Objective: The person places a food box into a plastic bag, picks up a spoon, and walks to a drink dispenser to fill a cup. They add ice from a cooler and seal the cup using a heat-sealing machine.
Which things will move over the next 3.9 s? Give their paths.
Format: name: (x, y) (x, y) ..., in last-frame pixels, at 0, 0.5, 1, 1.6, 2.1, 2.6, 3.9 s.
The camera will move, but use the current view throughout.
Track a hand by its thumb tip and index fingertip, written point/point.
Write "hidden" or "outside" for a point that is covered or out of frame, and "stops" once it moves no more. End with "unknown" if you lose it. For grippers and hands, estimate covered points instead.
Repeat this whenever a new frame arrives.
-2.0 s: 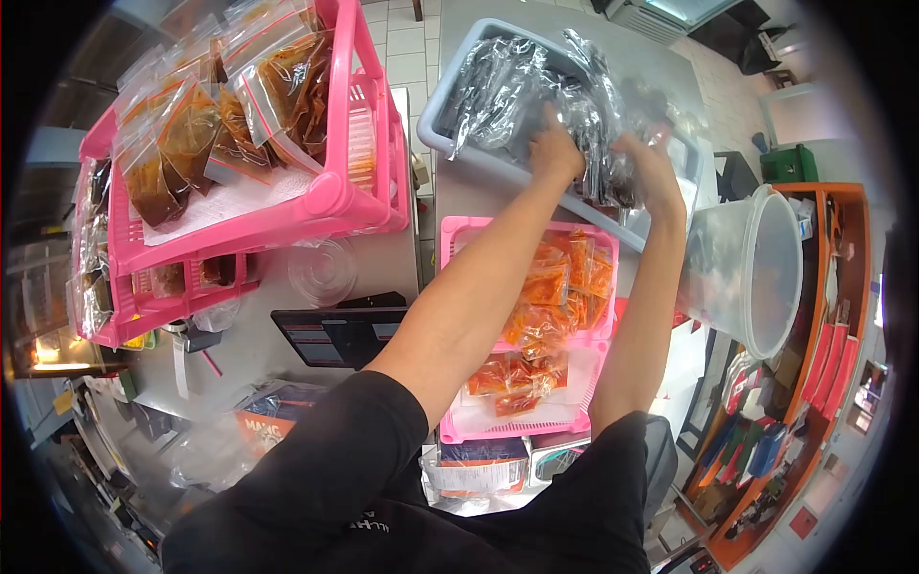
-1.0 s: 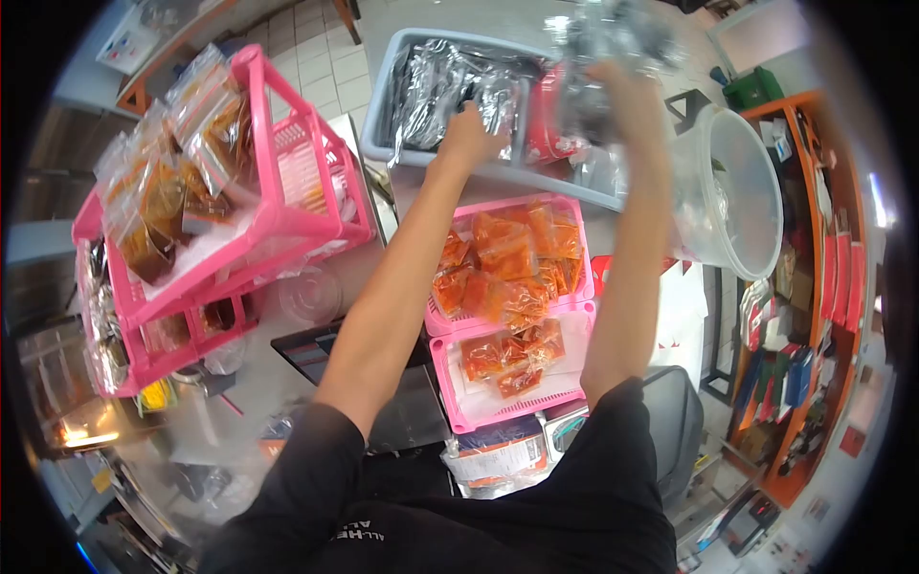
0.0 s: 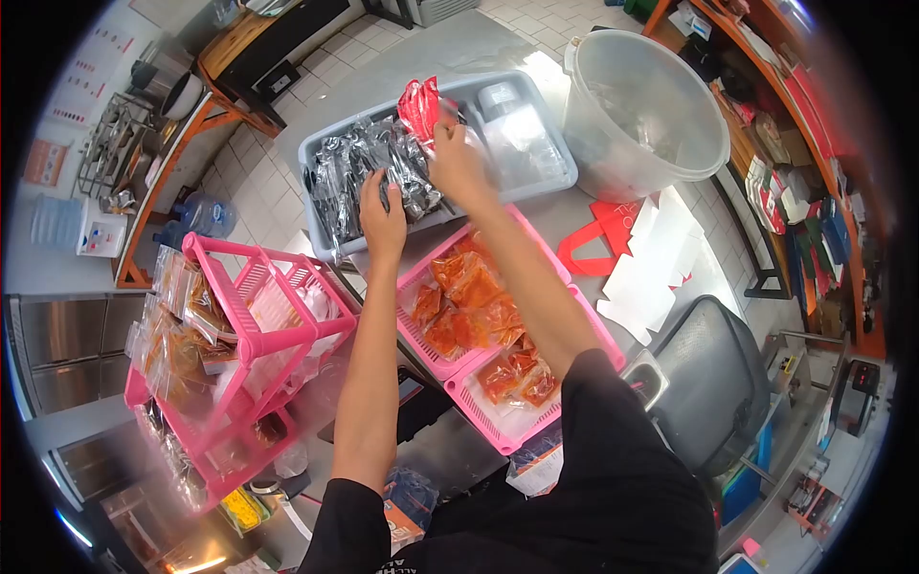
right hand: (433, 152)/(448, 129) (504, 127)/(528, 100) (514, 149)/(530, 97) (174, 407)/(159, 314) outside (469, 522)/(475, 514) outside

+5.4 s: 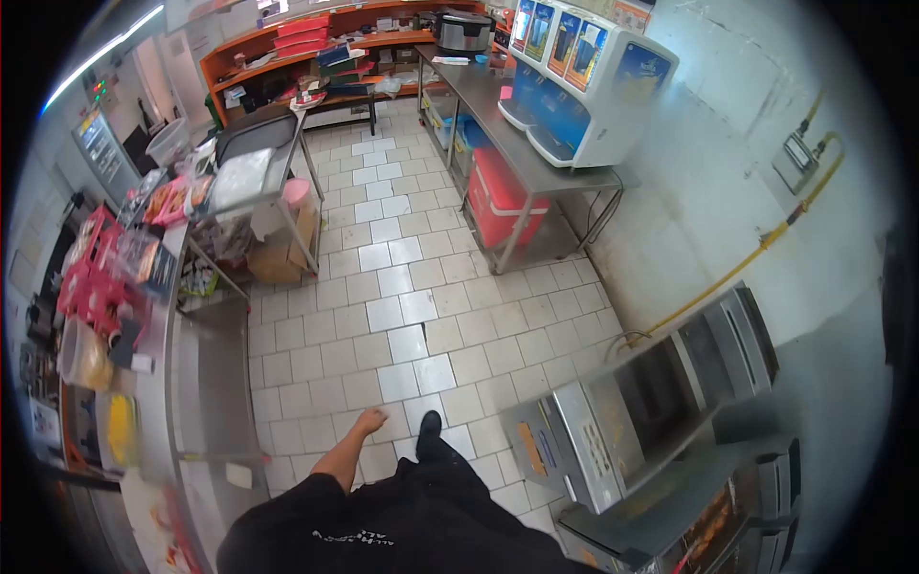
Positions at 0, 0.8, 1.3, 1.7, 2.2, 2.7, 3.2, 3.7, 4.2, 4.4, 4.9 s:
white Nestea dispenser front panel: (531, 29) (531, 29) (531, 29) (535, 27) (536, 26) (536, 26) (487, 41) (484, 54) (531, 17) stops
left hand: (389, 414)/(383, 418) (357, 249)/(358, 256) (398, 143)/(398, 145) (401, 149)/(398, 154) (423, 122)/(422, 128) (400, 146)/(406, 147) (429, 133)/(428, 140) (424, 136)/(422, 142) (424, 144)/(423, 150) (416, 144)/(415, 150) (454, 99)/(456, 101)
right hand: (500, 515)/(500, 518) (454, 192)/(453, 193) (519, 46)/(521, 42) (537, 7)/outside (536, 3)/(547, 5) (529, 2)/(540, 3) (494, 12)/(500, 10) (488, 24)/(493, 22) outside (534, 0)/outside (534, 1)/outside

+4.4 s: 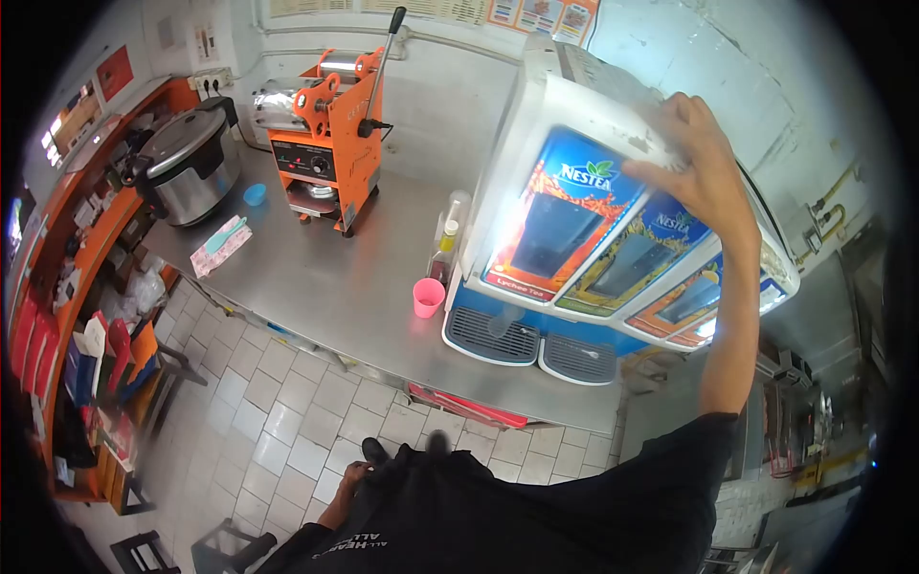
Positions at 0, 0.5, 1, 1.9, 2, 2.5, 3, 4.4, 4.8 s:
white Nestea dispenser front panel: (606, 230) (594, 236) (596, 235) (563, 267) stops
stack of clear plastic cups: (455, 212) (455, 212) (455, 212) (455, 212) (455, 212) (455, 212) (455, 212) (423, 230) (429, 239)
left hand: (372, 463)/(370, 462) (378, 398)/(374, 387) (543, 130)/(567, 86) (573, 176)/(562, 84) (570, 172)/(561, 80) (356, 371)/(352, 379) (295, 498)/(301, 496) (390, 242)/(385, 217) (418, 241)/(418, 210)
right hand: (634, 165)/(641, 109) (632, 169)/(651, 131) (661, 180)/(669, 151) (750, 217)/(760, 175) (756, 214)/(764, 179) (581, 383)/(579, 381) (411, 507)/(417, 508) (421, 219)/(425, 203) (417, 225)/(427, 218)

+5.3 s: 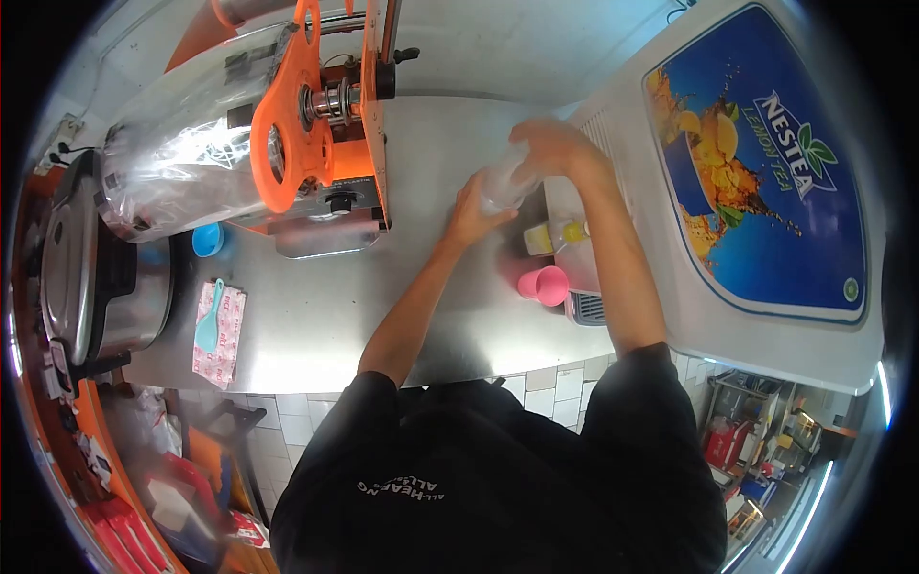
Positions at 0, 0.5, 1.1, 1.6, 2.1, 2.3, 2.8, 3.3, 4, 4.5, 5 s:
stack of clear plastic cups: (514, 169) (494, 211) stops
clear plastic drinking cup: (492, 194) (495, 381) (571, 431) (594, 421) (591, 419) (590, 418) (601, 418) (601, 417) stops
small clear measuring cup: (632, 292) (632, 292) (632, 292) (640, 304) (680, 301) (683, 302) (685, 299) (684, 299) (689, 301) (693, 302) (685, 297)
left hand: (516, 219)/(488, 166) (512, 414)/(479, 331) (571, 454)/(582, 402) (605, 438)/(591, 393) (602, 430)/(589, 389) (602, 428)/(588, 388) (613, 429)/(599, 387) (612, 430)/(598, 388) (611, 427)/(601, 390) (608, 423)/(597, 382) (606, 423)/(596, 383)
right hand: (523, 178)/(519, 143) (498, 408)/(502, 375) (643, 324)/(612, 315) (650, 296)/(639, 290) (677, 291)/(693, 286) (680, 294)/(694, 287) (679, 293)/(692, 285) (678, 293)/(690, 286) (678, 295)/(696, 288) (685, 302)/(698, 295) (676, 295)/(687, 292)

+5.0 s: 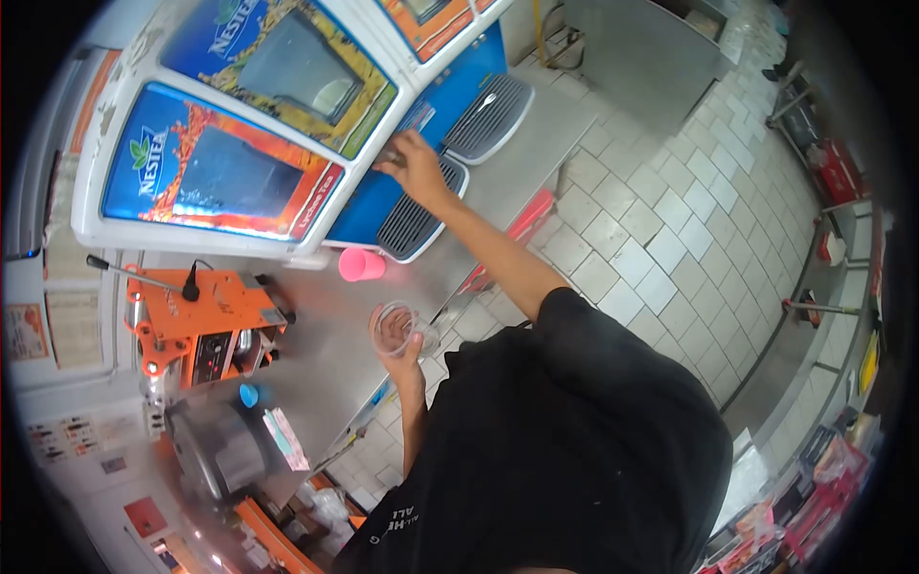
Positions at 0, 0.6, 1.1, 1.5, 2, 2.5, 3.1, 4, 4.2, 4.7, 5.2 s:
clear plastic drinking cup: (401, 330) (406, 328) (415, 324) (412, 324) (408, 324) (401, 320) (395, 318) (395, 311) (396, 308) (394, 245) (410, 218)
small clear measuring cup: (393, 155) (393, 154) (392, 149) (393, 148) (394, 151) (396, 151) (397, 149) (399, 148) (400, 146) (402, 153) (411, 187)
right hand: (381, 168)/(391, 150) (381, 168)/(390, 151) (382, 165)/(392, 141) (382, 166)/(390, 142) (383, 164)/(391, 143) (381, 164)/(390, 141) (380, 164)/(387, 138) (379, 164)/(389, 138) (378, 164)/(390, 138) (392, 175)/(398, 141) (420, 186)/(398, 186)

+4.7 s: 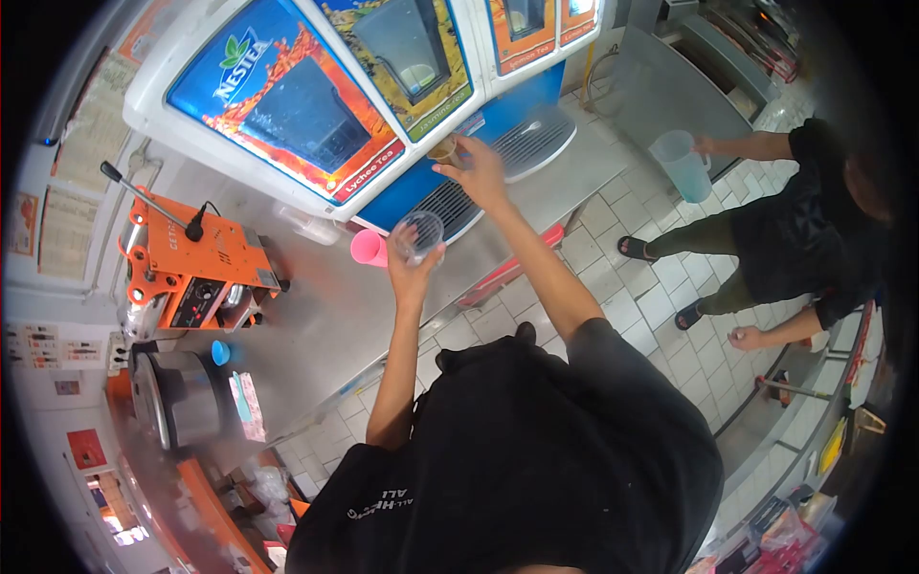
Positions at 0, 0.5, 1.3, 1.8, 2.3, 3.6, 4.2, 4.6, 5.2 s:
clear plastic drinking cup: (419, 237) (442, 215) (423, 222) (419, 233) (425, 237) (379, 254) (396, 301) (461, 326) (484, 310)
small clear measuring cup: (451, 152) (454, 185) (447, 160) (447, 156) (447, 158) (399, 235) (435, 197) stops
left hand: (443, 246)/(403, 224) (468, 229)/(426, 202) (450, 233)/(407, 207) (445, 246)/(402, 220) (449, 248)/(408, 223) (398, 272)/(369, 235) (413, 322)/(388, 280) (471, 352)/(461, 305) (497, 332)/(476, 296)
right hand: (437, 170)/(451, 140) (463, 187)/(443, 181) (434, 173)/(447, 150) (426, 159)/(439, 142) (425, 161)/(438, 142) (407, 239)/(390, 223) (442, 218)/(471, 199) (532, 308)/(529, 308) (472, 300)/(471, 295)

